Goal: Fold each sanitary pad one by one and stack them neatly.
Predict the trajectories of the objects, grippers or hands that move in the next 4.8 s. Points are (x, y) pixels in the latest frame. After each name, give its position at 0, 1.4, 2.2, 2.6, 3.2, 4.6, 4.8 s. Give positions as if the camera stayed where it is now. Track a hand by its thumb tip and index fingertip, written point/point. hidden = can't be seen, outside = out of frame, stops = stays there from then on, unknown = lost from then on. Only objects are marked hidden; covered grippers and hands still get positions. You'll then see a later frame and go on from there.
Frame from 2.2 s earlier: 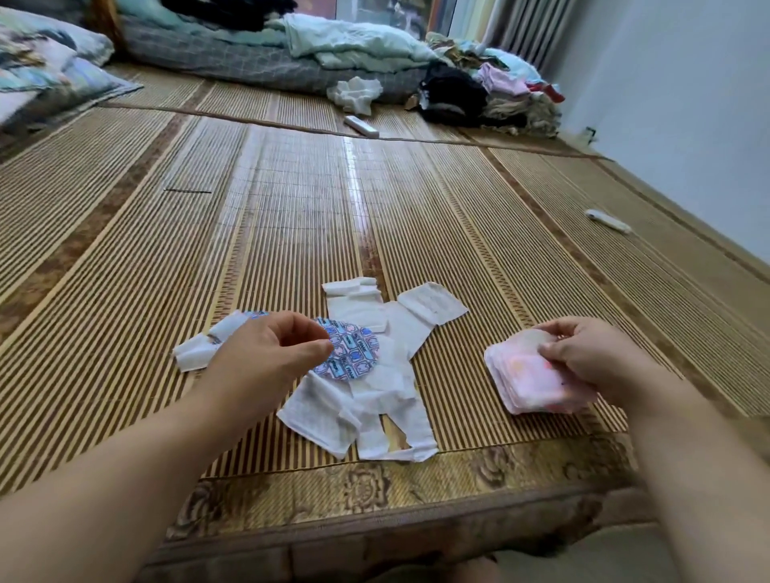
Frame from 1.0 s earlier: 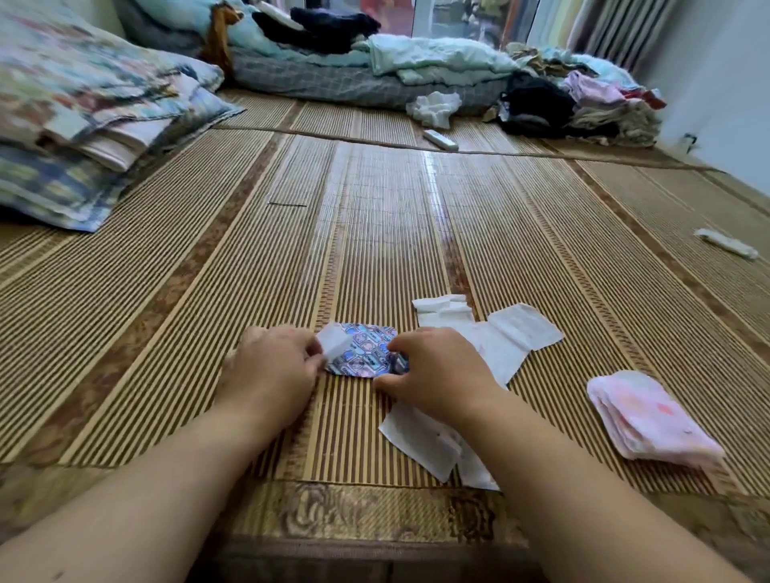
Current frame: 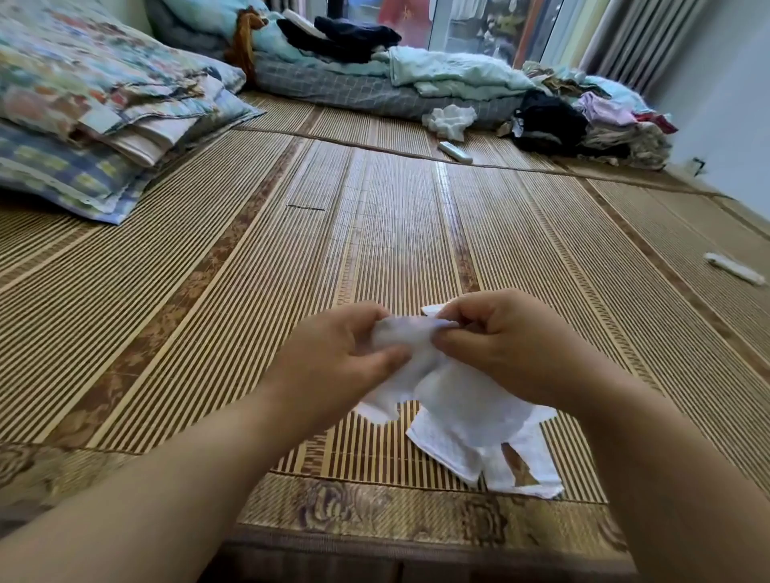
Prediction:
blue patterned pad: (431, 364) (463, 387) (452, 392) (457, 393) (458, 392) (466, 393) (472, 392)
left hand: (417, 351)/(403, 336) (347, 384)/(334, 396) (398, 347)/(398, 361) (459, 350)/(432, 396) (385, 370)/(372, 363) (429, 369)/(431, 385) (457, 359)/(458, 379)
right hand: (426, 331)/(431, 345) (596, 359)/(589, 369) (481, 374)/(464, 372) (461, 377)/(462, 363) (511, 392)/(534, 400) (514, 389)/(528, 403) (512, 389)/(527, 403)

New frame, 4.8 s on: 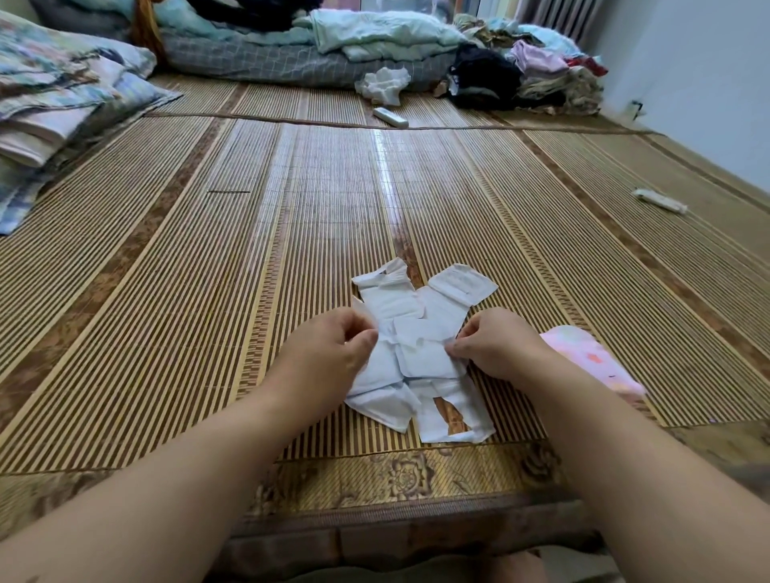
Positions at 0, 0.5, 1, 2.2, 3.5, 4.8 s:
blue patterned pad: (399, 355) (400, 355) (395, 357) (354, 329) (583, 346) hidden
pink and white pad with split tabs: (436, 389) (436, 389) (436, 389) (436, 389) (436, 389) (390, 322)
left hand: (374, 324)/(376, 343) (383, 342)/(387, 351) (334, 362)/(319, 373) (347, 298)/(347, 307) (391, 358)/(396, 365) (375, 331)/(362, 253)
right hand: (445, 346)/(461, 357) (446, 347)/(460, 359) (446, 348)/(461, 360) (342, 303)/(340, 302) (583, 333)/(584, 323) (371, 297)/(363, 295)

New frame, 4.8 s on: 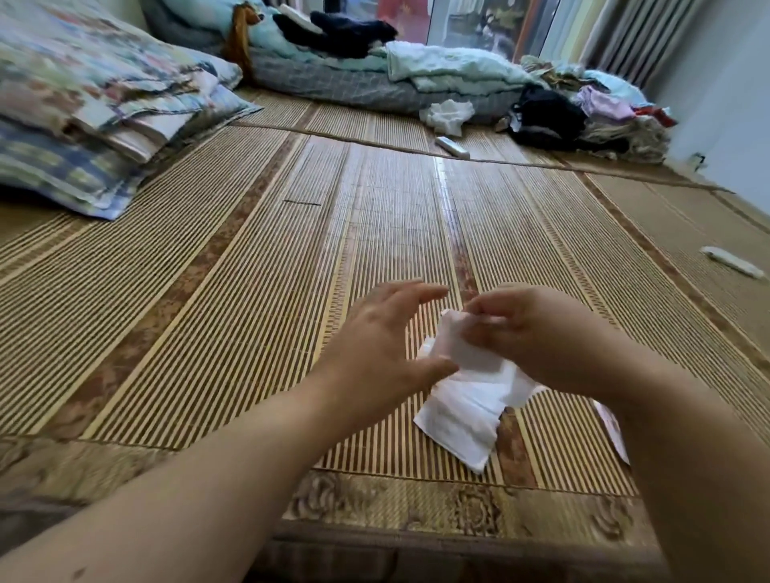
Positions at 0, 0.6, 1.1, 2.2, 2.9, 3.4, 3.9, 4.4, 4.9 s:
pink and white pad with split tabs: (479, 355) (471, 340) (399, 353) (346, 356) (345, 357) (357, 354) (350, 354) (345, 324) (362, 324)
left hand: (461, 361)/(453, 284) (353, 380)/(357, 387) (247, 297)/(260, 294) (263, 295)/(264, 303) (318, 303)/(321, 317) (321, 288)/(321, 325) (281, 337)/(278, 354) (342, 299)/(343, 305) (368, 305)/(368, 323)
right hand: (455, 326)/(446, 323) (504, 298)/(505, 305) (475, 366)/(468, 348) (376, 323)/(377, 340) (385, 320)/(381, 319) (414, 333)/(411, 336) (401, 367)/(418, 372) (355, 307)/(360, 303) (369, 295)/(367, 302)

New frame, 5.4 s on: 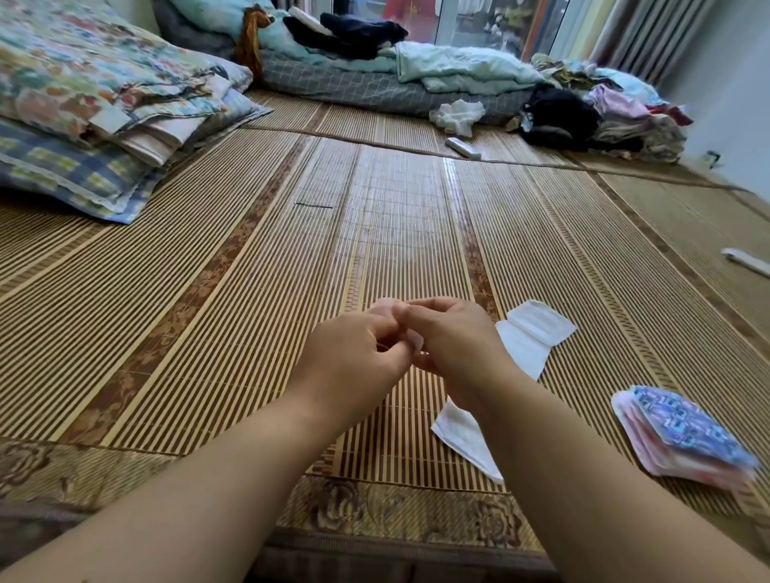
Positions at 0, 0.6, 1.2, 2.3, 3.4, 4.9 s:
pink and white pad with split tabs: (392, 315) (430, 331) (692, 403) hidden (700, 422) (700, 422)
pink and white pad: (521, 355) (521, 355) (521, 355) (523, 372) (395, 374) (403, 377)
left hand: (416, 334)/(423, 335) (415, 324)/(430, 319) (482, 389)/(487, 367) (468, 398)/(452, 393) (311, 336)/(310, 345) (345, 370)/(322, 375)
right hand: (393, 308)/(391, 310) (434, 330)/(434, 328) (703, 402)/(702, 397) (598, 317)/(598, 297) (450, 330)/(459, 305) (447, 367)/(479, 379)

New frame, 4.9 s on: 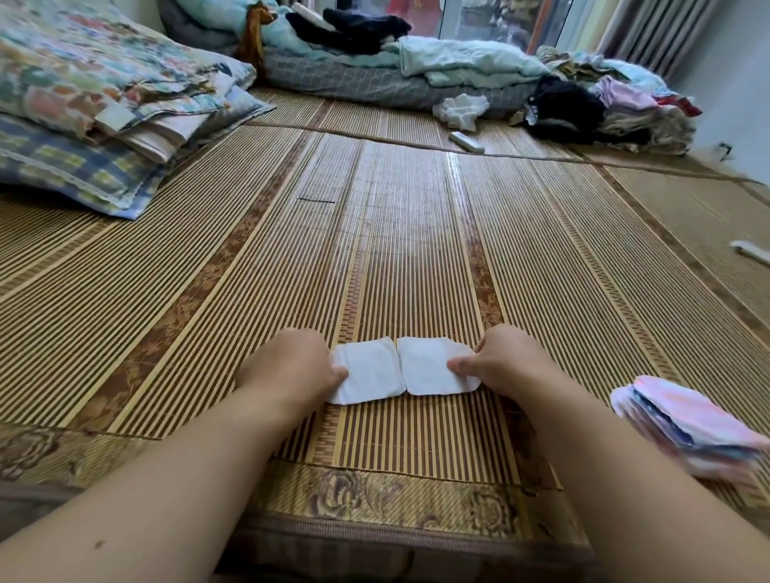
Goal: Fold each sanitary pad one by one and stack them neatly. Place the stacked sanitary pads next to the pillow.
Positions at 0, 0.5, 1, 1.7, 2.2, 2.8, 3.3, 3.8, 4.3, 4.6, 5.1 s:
blue patterned pad: (676, 434) (676, 434) (676, 434) (676, 434) (676, 434) (676, 434) (603, 417) (523, 398) (436, 378) (433, 378) (412, 368)
pink and white pad: (401, 368) (411, 333) (395, 324) (490, 346) (701, 389) (674, 412) (652, 431) (633, 404) hidden hidden hidden
stack of folded pink pads: (688, 433) (688, 433) (688, 433) (688, 433) (688, 433) (712, 446) (692, 446) (670, 418) (427, 389) (421, 392) (415, 378)
left hand: (344, 361)/(322, 366) (390, 307)/(392, 317) (381, 309)/(403, 313) (475, 331)/(480, 327) (588, 406)/(589, 406) (621, 452)/(620, 450) (618, 440)/(616, 439) (585, 395)/(569, 349) (427, 412)/(419, 370) (411, 431)/(402, 368) (415, 424)/(402, 345)
right hand: (446, 358)/(477, 370) (425, 296)/(425, 302) (383, 348)/(369, 306) (487, 325)/(490, 309) (704, 384)/(703, 373) (672, 405)/(696, 383) (630, 441)/(656, 403) (611, 424)/(639, 337) (406, 429)/(410, 282) (414, 440)/(437, 295) (415, 435)/(446, 295)

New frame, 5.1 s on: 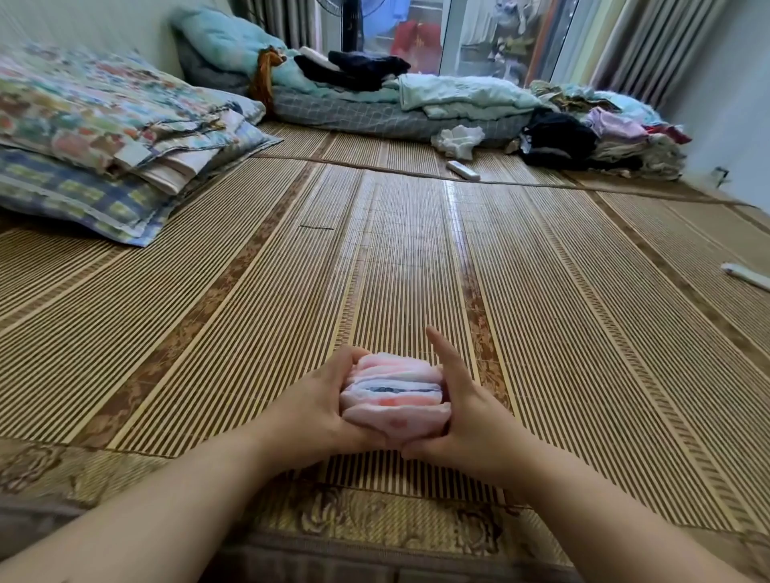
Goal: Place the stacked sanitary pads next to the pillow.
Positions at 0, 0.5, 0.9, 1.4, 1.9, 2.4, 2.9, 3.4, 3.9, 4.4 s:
stack of folded pink pads: (395, 397) (407, 420) (455, 459) (408, 333) outside hidden hidden hidden outside outside
left hand: (397, 443)/(387, 366) (391, 389)/(379, 333) (399, 382)/(414, 279) (406, 371)/(413, 339) (383, 51)/(376, 75) unknown
right hand: (399, 454)/(429, 318) (408, 436)/(408, 380) (483, 356)/(464, 352) unknown

